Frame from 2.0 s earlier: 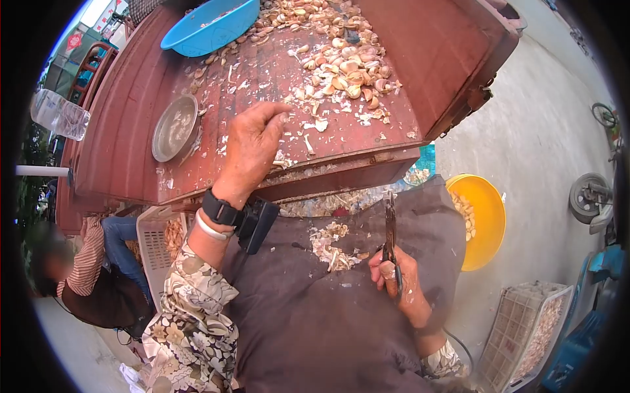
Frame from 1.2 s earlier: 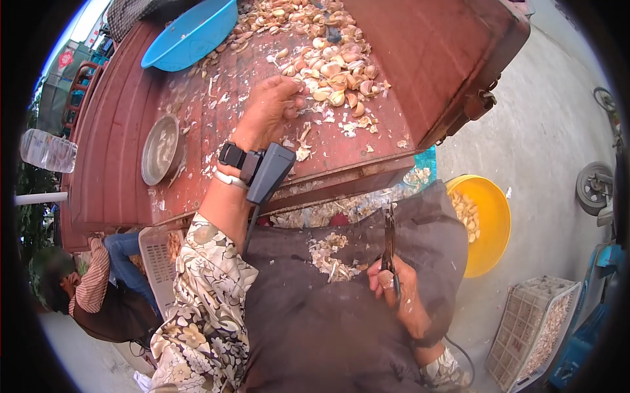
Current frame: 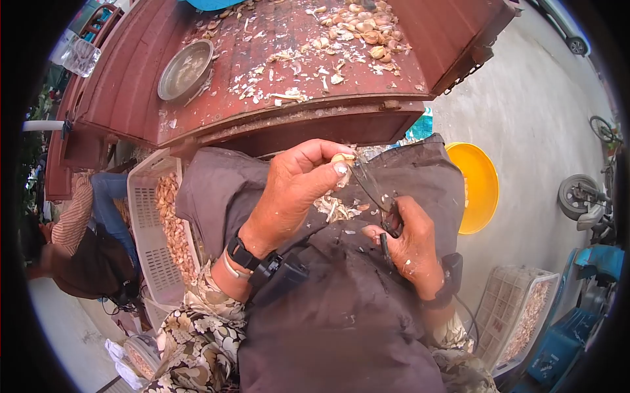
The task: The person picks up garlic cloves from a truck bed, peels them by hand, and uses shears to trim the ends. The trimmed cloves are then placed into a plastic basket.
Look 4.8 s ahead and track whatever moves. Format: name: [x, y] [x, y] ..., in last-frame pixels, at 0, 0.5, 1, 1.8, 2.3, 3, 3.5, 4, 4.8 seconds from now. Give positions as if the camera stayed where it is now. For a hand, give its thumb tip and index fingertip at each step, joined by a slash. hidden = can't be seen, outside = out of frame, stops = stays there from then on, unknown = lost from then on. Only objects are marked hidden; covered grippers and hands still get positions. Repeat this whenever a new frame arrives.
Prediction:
dark metal shears: [381, 208] [372, 229] [396, 213] [393, 201] [515, 197] [401, 174] [386, 170] [373, 184] [387, 185]
pale garlic clove: [342, 161] [329, 182] [321, 181] [351, 225] hidden hidden hidden hidden hidden
small garlic clove: hidden hidden hidden hidden hidden hidden [330, 87] [339, 131] hidden
left hand: [342, 169]/[353, 156] [330, 189]/[338, 177] [316, 182]/[330, 171] [348, 233]/[360, 217] [133, 213]/[128, 199] [318, 44]/[319, 41] [331, 90]/[335, 65] [330, 135]/[337, 96] [310, 43]/[309, 42]
right hand: [365, 228]/[393, 213] [352, 252]/[380, 243] [406, 214]/[372, 227] [363, 227]/[353, 215] [495, 202]/[500, 191] [380, 185]/[383, 179] [366, 183]/[387, 177] [356, 200]/[388, 198] [371, 193]/[385, 195]

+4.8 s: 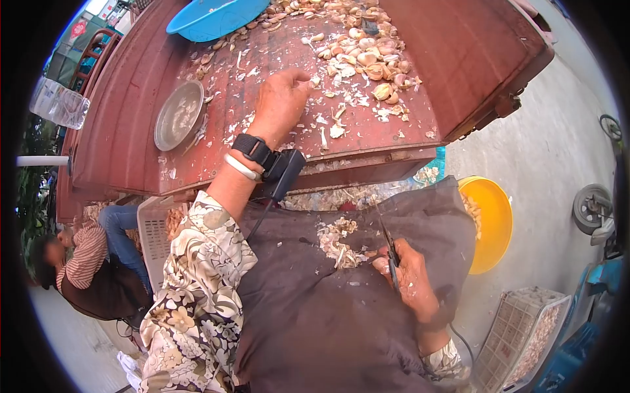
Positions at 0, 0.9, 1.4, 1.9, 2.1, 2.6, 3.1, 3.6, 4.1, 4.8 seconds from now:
dark metal shears: [391, 250] [382, 262] [370, 269] [382, 255] [378, 251] [402, 240] [409, 241] [392, 240] [381, 265] [388, 244]
whitish garlic clove: [314, 82] [354, 229] [351, 236] hidden hidden hidden hidden hidden hidden hidden
plump yellowish garlic clove: [382, 91] [382, 91] [382, 91] [382, 91] [382, 91] [382, 91] [378, 133] [370, 196] [361, 223] hidden
left hand: [304, 88]/[304, 85] [351, 239]/[354, 222] [347, 241]/[350, 228] [156, 248]/[153, 236] [215, 185]/[201, 158] [365, 137]/[366, 121] [389, 100]/[393, 93] [374, 201]/[380, 192] [361, 227]/[366, 216] [283, 153]/[281, 118]
right hand: [373, 261]/[389, 258] [362, 286]/[387, 276] [362, 285]/[358, 294] [357, 283]/[353, 269] [353, 277]/[349, 265] [374, 266]/[371, 252] [386, 260]/[384, 248] [376, 259]/[402, 257] [368, 282]/[369, 288] [373, 262]/[374, 258]

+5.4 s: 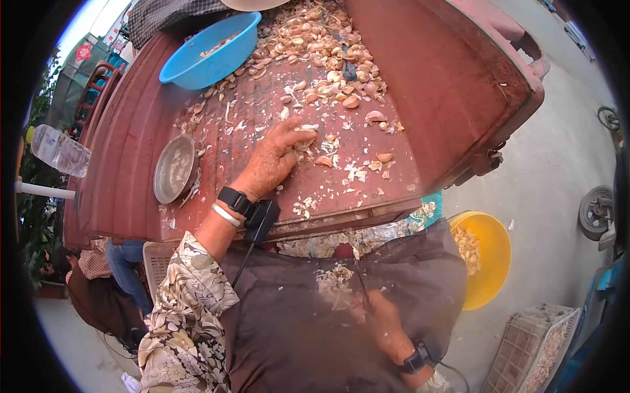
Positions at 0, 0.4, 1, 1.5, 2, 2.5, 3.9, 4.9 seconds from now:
dark metal shears: [364, 292] [364, 290] [364, 296] [328, 333] [308, 343] [335, 338] [362, 312] [326, 342]
cream garlic clove: hidden hidden [297, 230] [277, 316] [269, 320] [296, 354] hidden hidden
large papery garlic clove: hidden hidden [235, 184] [235, 184] [235, 184] [235, 184] hidden [247, 320]
left hand: [296, 154]/[308, 137] [270, 142]/[278, 130] [293, 235]/[298, 217] [276, 322]/[278, 306] [263, 324]/[268, 307] [291, 363]/[295, 350] [242, 187]/[238, 179] [245, 320]/[253, 311]
right hand: [353, 307]/[357, 304] [357, 308]/[358, 304] [342, 310]/[366, 303] [310, 349]/[342, 343] [306, 364]/[308, 362] [307, 351]/[308, 343] [337, 321]/[351, 304] [308, 354]/[309, 352]

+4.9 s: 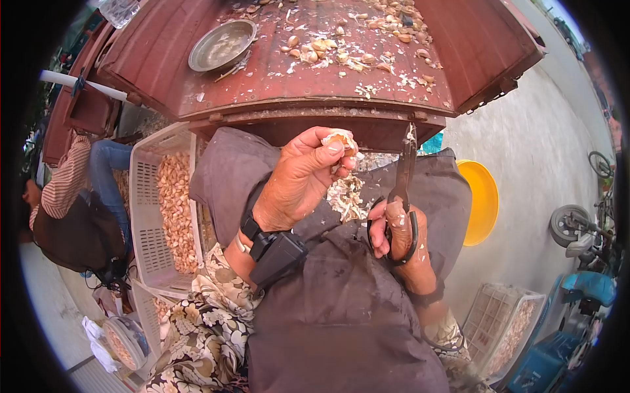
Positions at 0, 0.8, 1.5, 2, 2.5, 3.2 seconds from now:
dark metal shears: [401, 192] [412, 206] [390, 209] [382, 210] [385, 207] [388, 203]
large papery garlic clove: [340, 143] [359, 235] [352, 242] [352, 242] [329, 224] [342, 220]
left hand: [335, 146]/[345, 137] [358, 242]/[366, 223] [359, 252]/[374, 227] [353, 248]/[367, 226] [313, 227]/[328, 207] [337, 223]/[347, 212]
right hand: [380, 208]/[372, 214] [368, 234]/[371, 228] [358, 238]/[360, 231] [361, 233]/[353, 236] [371, 229]/[354, 229] [359, 221]/[353, 211]

